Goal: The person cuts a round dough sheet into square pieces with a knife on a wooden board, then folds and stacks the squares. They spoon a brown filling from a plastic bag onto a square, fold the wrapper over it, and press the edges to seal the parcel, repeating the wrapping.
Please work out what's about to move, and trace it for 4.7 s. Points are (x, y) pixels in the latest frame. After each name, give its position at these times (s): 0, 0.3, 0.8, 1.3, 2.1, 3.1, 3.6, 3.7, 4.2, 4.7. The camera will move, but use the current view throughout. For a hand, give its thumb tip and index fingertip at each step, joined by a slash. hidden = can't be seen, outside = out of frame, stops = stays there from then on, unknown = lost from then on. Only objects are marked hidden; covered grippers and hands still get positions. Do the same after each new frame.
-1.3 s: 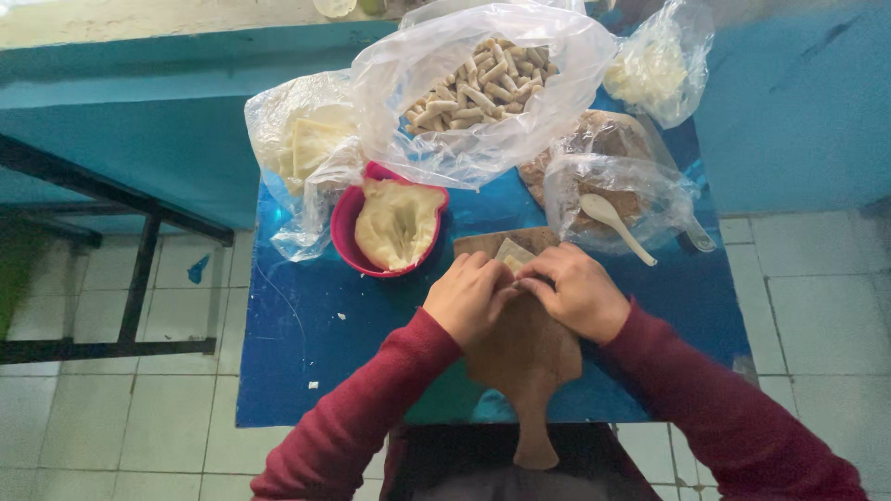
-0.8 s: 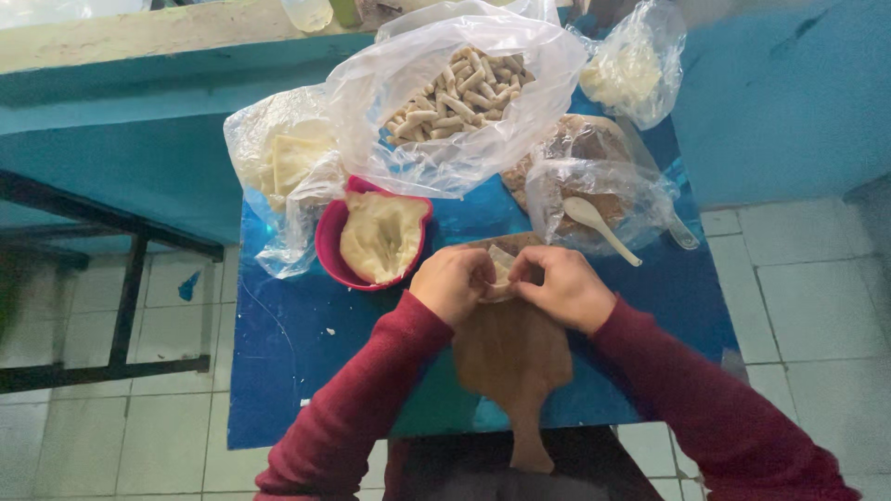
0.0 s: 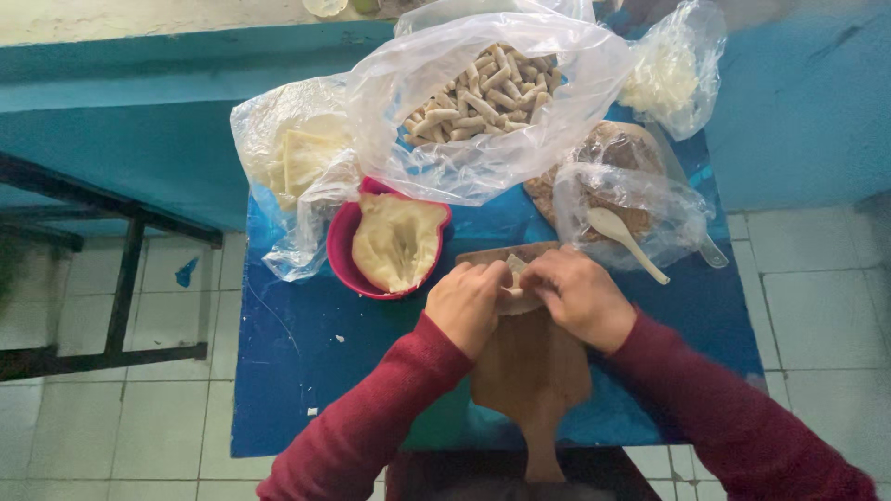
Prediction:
triangular dough wrapper: (517, 284) (516, 285) (511, 285) (510, 289) (517, 284) (548, 300) (527, 316) stops
white plastic spoon: (624, 239) (624, 239) (624, 239) (624, 239) (624, 239) (627, 230) (618, 225) (630, 221) (596, 289) (557, 314)
left hand: (496, 295)/(501, 291) (497, 305)/(504, 294) (493, 293)/(496, 288) (488, 285)/(494, 281) (501, 295)/(485, 280) (534, 303)/(529, 280) (497, 327)/(505, 276) (498, 327)/(494, 278) (500, 329)/(488, 290) (504, 327)/(494, 325)
right hand: (538, 290)/(528, 283) (535, 299)/(523, 288) (527, 293)/(521, 281) (532, 281)/(515, 269) (514, 263)/(517, 252) (639, 249)/(651, 236) (625, 220)/(625, 220) (645, 216)/(646, 216) (628, 292)/(620, 289) (600, 335)/(577, 315)

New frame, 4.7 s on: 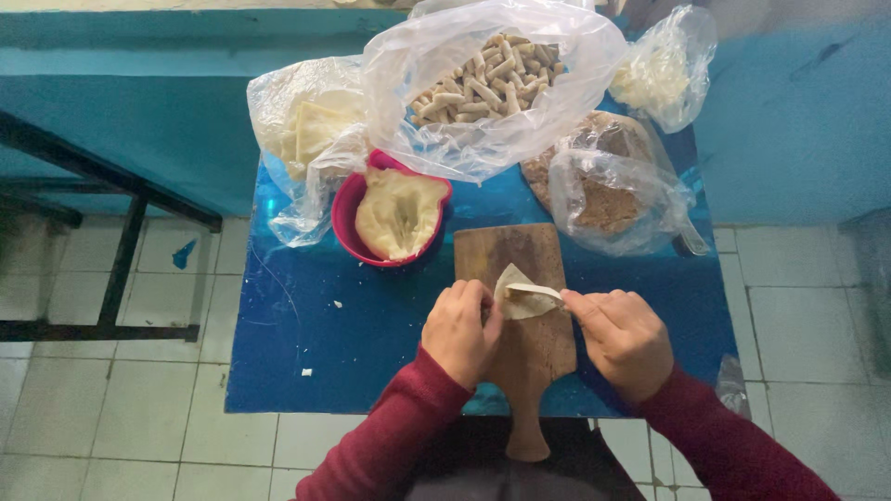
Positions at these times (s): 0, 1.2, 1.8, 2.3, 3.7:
white plastic spoon: (547, 292) (545, 295) (615, 228) stops
left hand: (496, 305)/(486, 303) (498, 301)/(493, 275) (506, 296)/(507, 272) (514, 303)/(521, 276) (516, 332)/(511, 309)
right hand: (586, 315)/(566, 293) (586, 318)/(566, 296) (627, 237)/(636, 230) (552, 306)/(558, 301) (540, 323)/(532, 305)

